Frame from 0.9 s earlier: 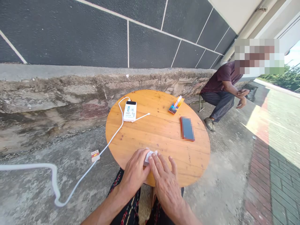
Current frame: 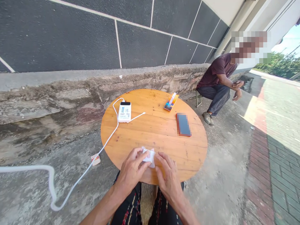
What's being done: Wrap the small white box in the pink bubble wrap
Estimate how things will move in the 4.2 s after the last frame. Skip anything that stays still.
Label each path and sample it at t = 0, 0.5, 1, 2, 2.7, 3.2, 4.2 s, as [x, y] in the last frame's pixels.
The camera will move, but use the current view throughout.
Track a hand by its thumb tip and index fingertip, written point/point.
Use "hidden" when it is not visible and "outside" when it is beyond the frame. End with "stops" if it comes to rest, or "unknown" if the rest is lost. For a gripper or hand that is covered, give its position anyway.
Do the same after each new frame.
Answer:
small white box in pink bubble wrap: [149, 157] [148, 157] [148, 156] [155, 150] stops
left hand: [147, 161]/[150, 153] [144, 162]/[147, 151] [144, 163]/[146, 153] [148, 155]/[150, 139] [143, 152]/[145, 145] [148, 156]/[152, 147] [150, 155]/[152, 150]
right hand: [159, 168]/[155, 155] [152, 169]/[154, 151] [153, 165]/[155, 149] [159, 158]/[162, 146] [167, 159]/[165, 155] [163, 161]/[161, 154] [156, 157]/[159, 139]

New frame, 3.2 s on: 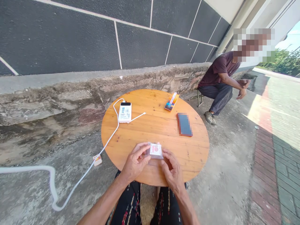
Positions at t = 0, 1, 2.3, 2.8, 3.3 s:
left hand: [148, 156]/[152, 147] [150, 156]/[152, 151] [148, 156]/[153, 152] [146, 156]/[152, 155] [151, 167]/[151, 152]
right hand: [163, 161]/[161, 154] [156, 157]/[159, 139] [158, 145]/[155, 147] [158, 141]/[156, 143] [159, 137]/[158, 140]

